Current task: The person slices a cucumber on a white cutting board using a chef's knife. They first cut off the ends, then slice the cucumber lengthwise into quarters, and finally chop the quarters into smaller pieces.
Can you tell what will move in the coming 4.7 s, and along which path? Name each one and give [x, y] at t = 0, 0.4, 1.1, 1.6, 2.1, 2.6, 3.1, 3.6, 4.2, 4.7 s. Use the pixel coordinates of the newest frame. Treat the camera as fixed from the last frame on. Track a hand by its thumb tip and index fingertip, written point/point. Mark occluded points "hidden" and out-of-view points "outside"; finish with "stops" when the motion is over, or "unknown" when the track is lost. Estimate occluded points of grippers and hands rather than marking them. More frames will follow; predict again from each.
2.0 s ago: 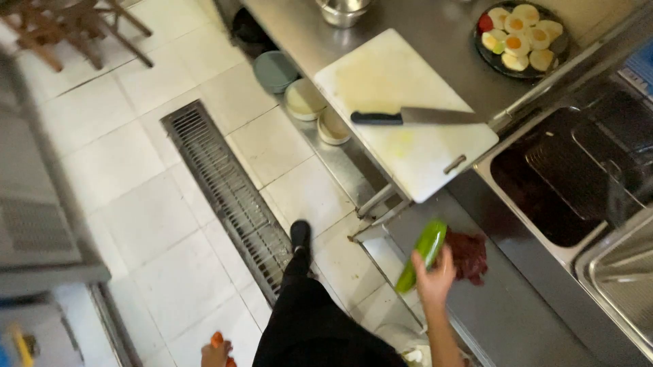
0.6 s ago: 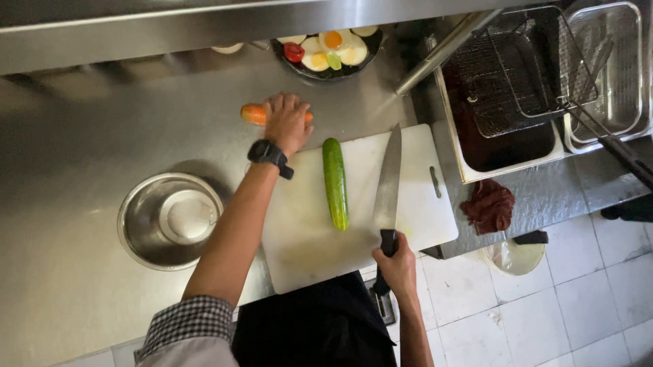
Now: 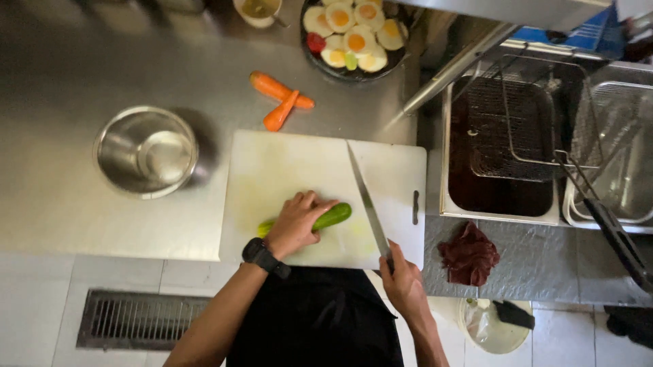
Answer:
chef's knife with black handle: [371, 214] [355, 226] [348, 213] [352, 219] [367, 243] [389, 213] [366, 217] [365, 218] [349, 223] [349, 220]
green cucumber: [309, 219] [306, 226] [304, 223] [304, 224] [307, 229] [294, 206] [288, 211] stops
left hand: [316, 234]/[339, 201] [316, 237]/[331, 203] [313, 235]/[329, 200] [313, 235]/[329, 201] [319, 237]/[332, 203] [307, 222]/[285, 176] [295, 229]/[278, 205] [275, 231]/[266, 212] [311, 213]/[308, 191] [307, 211]/[311, 195]
right hand: [381, 260]/[380, 246] [375, 270]/[371, 252] [374, 267]/[367, 246] [376, 270]/[371, 252] [393, 293]/[386, 270] [395, 260]/[394, 254] [382, 264]/[382, 254] [382, 263]/[384, 252] [376, 265]/[373, 254] [378, 266]/[374, 254]

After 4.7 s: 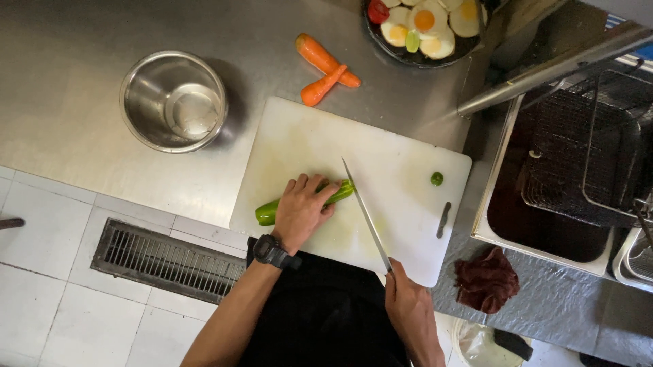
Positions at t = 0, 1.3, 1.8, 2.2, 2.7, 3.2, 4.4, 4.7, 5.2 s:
chef's knife with black handle: [369, 221] [351, 179] [371, 222] [412, 217] [394, 229] [443, 213] [336, 215] [335, 213] [333, 206]
green cucumber: [305, 202] [311, 202] [309, 200] [308, 194] [289, 197] [289, 197] [308, 192] [308, 190] [310, 184]
left hand: [327, 202]/[335, 186] [334, 206]/[338, 188] [329, 196]/[330, 174] [329, 194]/[321, 173] [372, 207]/[383, 185] [392, 139]/[408, 118] [289, 212]/[283, 190] stops
right hand: [389, 276]/[388, 263] [366, 229]/[370, 217] [387, 271]/[390, 269] [415, 268]/[422, 273] [395, 281]/[404, 282] [421, 272]/[427, 284] [357, 270]/[361, 266] [356, 269]/[358, 266] [353, 265]/[357, 259]

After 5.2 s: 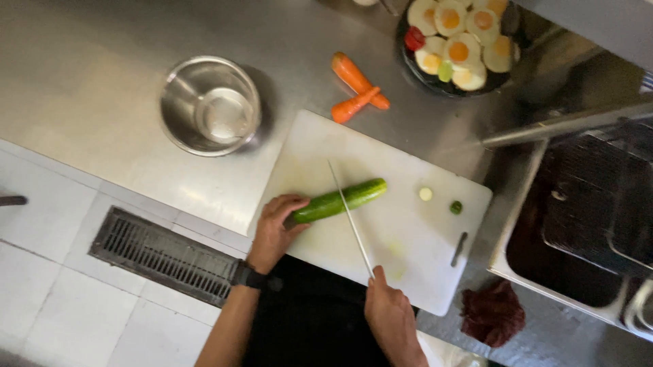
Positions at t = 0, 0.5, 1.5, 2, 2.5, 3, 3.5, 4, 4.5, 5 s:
chef's knife with black handle: [353, 224] [349, 212] [345, 208] [352, 211] [364, 216] [384, 226] [393, 248] [361, 252] [357, 254] [355, 252]
green cucumber: [336, 202] [335, 194] [341, 190] [341, 190] [325, 211] [313, 216] [320, 223] [326, 222] [327, 227] [326, 230]
left hand: [312, 223]/[309, 202] [312, 218]/[308, 193] [347, 160]/[350, 156] [353, 155]/[354, 143] [333, 230]/[328, 200] [333, 234]/[321, 206] [333, 236]/[327, 211] [341, 238]/[324, 213] [333, 248]/[323, 209] [327, 249]/[322, 222]
right hand: [369, 286]/[373, 279] [367, 268]/[373, 258] [362, 252]/[365, 248] [365, 247]/[368, 243] [378, 262]/[385, 269] [394, 278]/[400, 274] [404, 303]/[412, 309] [383, 314]/[387, 307] [380, 312]/[384, 304] [380, 311]/[384, 300]

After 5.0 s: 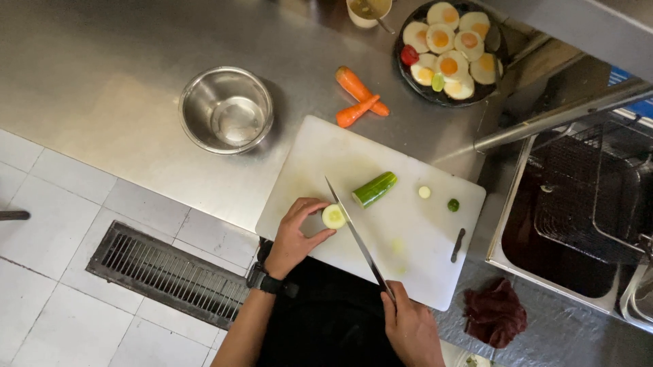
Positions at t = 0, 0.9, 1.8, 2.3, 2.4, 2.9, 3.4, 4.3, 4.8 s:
chef's knife with black handle: [359, 242] [357, 241] [357, 237] [350, 224] [355, 238] [338, 215] [330, 194] [356, 239] [329, 190]
left hand: [335, 230]/[330, 204] [337, 230]/[332, 207] [329, 225]/[330, 203] [330, 224]/[331, 199] [329, 225]/[332, 202] [328, 225]/[328, 200] [336, 227]/[330, 200] [356, 229]/[346, 213] [353, 221]/[339, 203]
right hand: [384, 296]/[388, 287] [382, 299]/[390, 304] [382, 292]/[390, 297] [375, 277]/[383, 275] [381, 295]/[390, 296] [363, 266]/[369, 264] [353, 244]/[359, 239] [376, 293]/[382, 293] [353, 234]/[355, 231]

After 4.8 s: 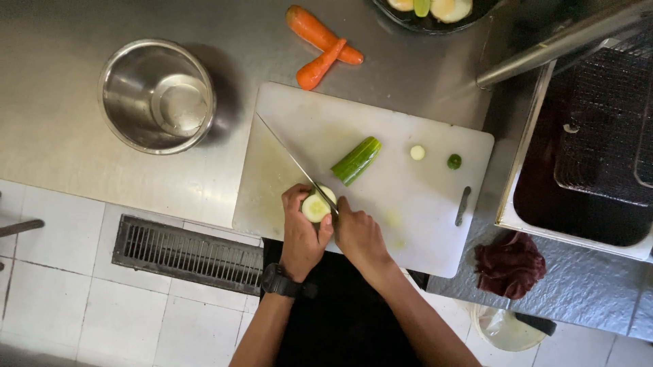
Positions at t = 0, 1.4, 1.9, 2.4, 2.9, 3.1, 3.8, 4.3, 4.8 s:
chef's knife with black handle: [303, 171] [371, 229] [352, 232] [351, 235] [353, 235] [351, 237] [322, 200] [312, 193] [318, 193]
left hand: [328, 214]/[309, 194] [315, 224]/[314, 194] [316, 227]/[309, 194] [316, 225]/[309, 204] [321, 226]/[313, 210] [319, 227]/[313, 209] [315, 226]/[313, 208] [315, 227]/[311, 210] [319, 226]/[317, 203]
right hand: [337, 219]/[341, 214] [402, 284]/[408, 281] [386, 297]/[393, 289] [385, 299]/[391, 293] [388, 299]/[396, 294] [387, 303]/[397, 302] [360, 259]/[368, 255] [352, 251]/[360, 247] [354, 253]/[364, 251]

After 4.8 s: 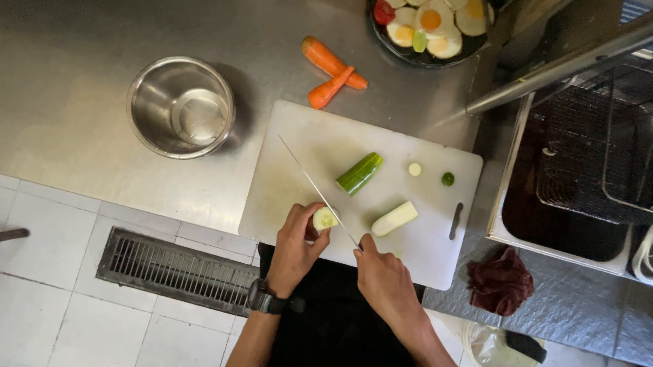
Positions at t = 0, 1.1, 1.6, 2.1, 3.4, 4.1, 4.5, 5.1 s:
chef's knife with black handle: [324, 200] [334, 216] [334, 218] [323, 198] [354, 231] [356, 237] [355, 244] [352, 242]
green cucumber: [324, 219] [327, 221] [325, 221] [327, 228] [327, 233] [336, 226] stops
left hand: [327, 229]/[326, 207] [326, 233]/[330, 211] [324, 232]/[325, 212] [326, 237]/[330, 218] [334, 242]/[328, 237] [333, 239]/[333, 234] [335, 242]/[334, 239] [331, 231]/[328, 233]
right hand: [357, 257]/[366, 256] [365, 273]/[373, 271] [364, 270]/[371, 267] [350, 242]/[354, 240] [383, 294]/[391, 289] [386, 299]/[394, 297] [384, 302]/[395, 304] [384, 301]/[394, 293]

